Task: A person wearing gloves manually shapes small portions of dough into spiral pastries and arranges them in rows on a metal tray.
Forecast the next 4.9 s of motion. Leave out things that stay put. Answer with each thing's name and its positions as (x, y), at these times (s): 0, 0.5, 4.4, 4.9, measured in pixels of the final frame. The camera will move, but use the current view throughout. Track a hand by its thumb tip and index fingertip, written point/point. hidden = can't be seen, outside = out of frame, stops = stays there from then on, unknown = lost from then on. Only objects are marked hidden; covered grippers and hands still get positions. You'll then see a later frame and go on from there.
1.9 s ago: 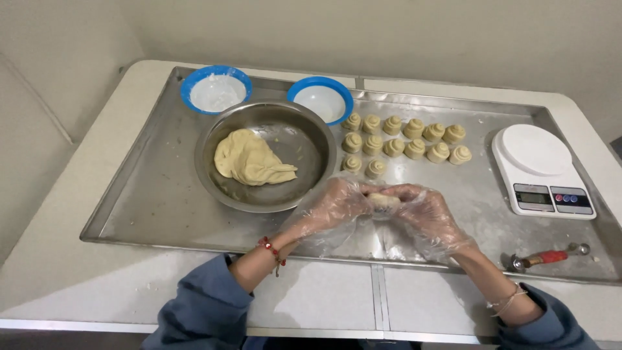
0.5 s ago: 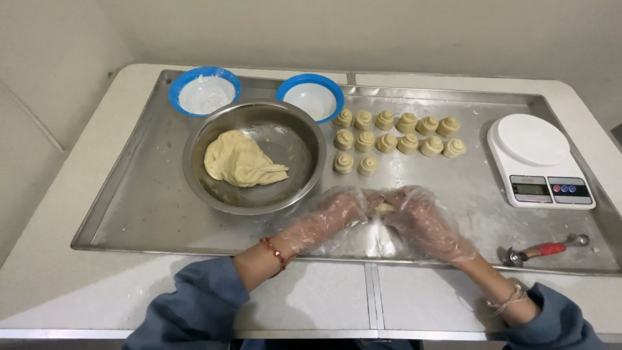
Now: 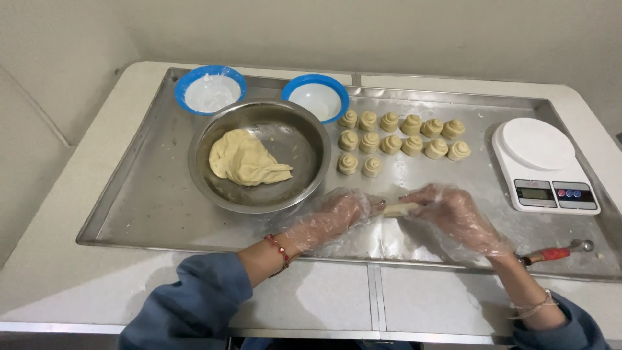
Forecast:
small dough portion (spiral pastry): (398, 209) (400, 213) (410, 213) (420, 213)
left hand: (371, 204)/(367, 210) (372, 224)/(390, 200) (327, 216)/(343, 207) (344, 244)/(352, 208)
right hand: (405, 216)/(396, 202) (429, 217)/(413, 216) (412, 201)/(384, 201) (445, 251)/(408, 236)

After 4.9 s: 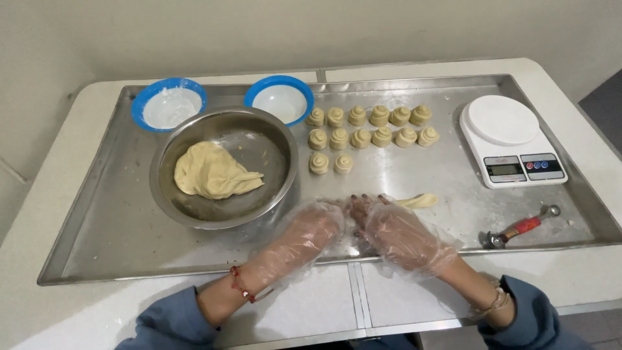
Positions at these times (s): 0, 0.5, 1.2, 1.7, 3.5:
left hand: (318, 245)/(322, 208) (311, 233)/(326, 212) (334, 222)/(360, 203) (359, 215)/(376, 204) (408, 215)/(403, 200)
right hand: (413, 239)/(377, 228) (437, 254)/(387, 231) (485, 231)/(439, 201) (390, 207)/(393, 214) (506, 184)/(479, 183)

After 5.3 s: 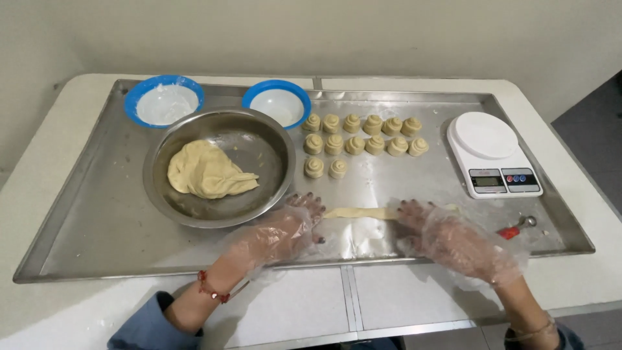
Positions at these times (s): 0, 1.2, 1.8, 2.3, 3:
small dough portion (spiral pastry): (374, 213) (380, 213) (386, 215) stops
left hand: (302, 212)/(318, 197) (330, 244)/(338, 211) (320, 210)/(334, 178) (282, 202)/(296, 176) (279, 205)/(294, 177)
right hand: (403, 244)/(390, 212) (358, 252)/(348, 215) (542, 219)/(472, 171) (463, 207)/(469, 208) (499, 209)/(479, 201)

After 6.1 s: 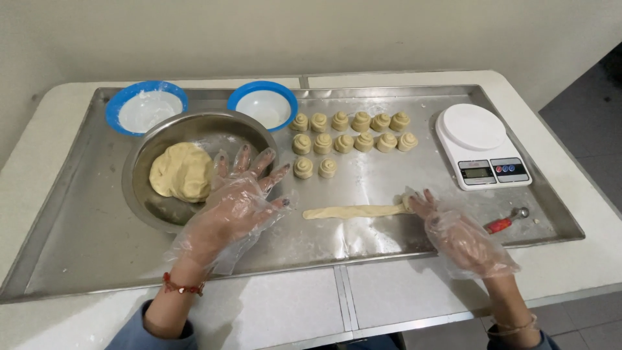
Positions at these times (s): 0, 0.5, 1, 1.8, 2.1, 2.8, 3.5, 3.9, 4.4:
small dough portion (spiral pastry): (367, 210) (366, 210) (353, 211) (348, 211) (350, 212) (324, 213) (322, 211) (319, 211) (314, 210)
left hand: (282, 206)/(286, 170) (282, 206)/(286, 172) (284, 208)/(285, 172) (284, 212)/(287, 173) (284, 211)/(287, 172) (284, 212)/(288, 174) (284, 206)/(286, 173) (278, 205)/(285, 173) (283, 212)/(297, 199)
right hand: (440, 199)/(414, 195) (441, 214)/(415, 196) (411, 196)/(379, 199) (391, 235)/(363, 212) (408, 236)/(382, 202) (349, 240)/(332, 210) (350, 216)/(341, 191) (315, 201)/(313, 180) (320, 215)/(321, 198)

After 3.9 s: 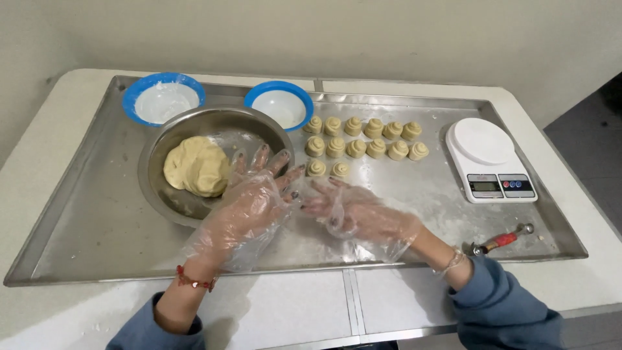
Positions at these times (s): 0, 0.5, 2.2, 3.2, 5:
small dough portion (spiral pastry): (331, 213) (329, 212) (352, 206) (374, 173) (359, 172)
left hand: (292, 205)/(300, 174) (298, 211)/(312, 200) (315, 193)/(342, 193) (340, 225)/(340, 192) (331, 238)/(333, 202)
right hand: (327, 204)/(325, 182) (331, 217)/(332, 201) (385, 222)/(380, 214) (363, 185)/(364, 163) (370, 177)/(362, 166)

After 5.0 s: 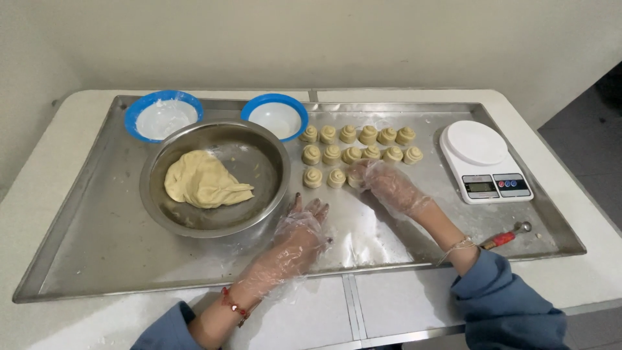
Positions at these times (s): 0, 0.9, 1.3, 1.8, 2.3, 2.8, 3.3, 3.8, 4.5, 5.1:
large lump of dough: (203, 181) (203, 181) (203, 181) (203, 181) (203, 181) (203, 181) (203, 181) (219, 182) stops
left hand: (330, 245)/(330, 210) (346, 213)/(356, 182) (352, 170)/(357, 174) (357, 169)/(357, 177) (362, 200)/(363, 178) (376, 208)/(375, 165) (237, 148)/(241, 153) (243, 211)/(232, 182) (241, 176)/(239, 167) (234, 175)/(234, 152)
right hand: (366, 183)/(358, 173) (517, 139)/(497, 133) (516, 145)/(493, 138) (508, 148)/(486, 141) (504, 143)/(478, 142) (498, 142)/(470, 148) (439, 143)/(429, 131) (275, 170)/(272, 148) (245, 163)/(241, 155) (242, 171)/(242, 173)

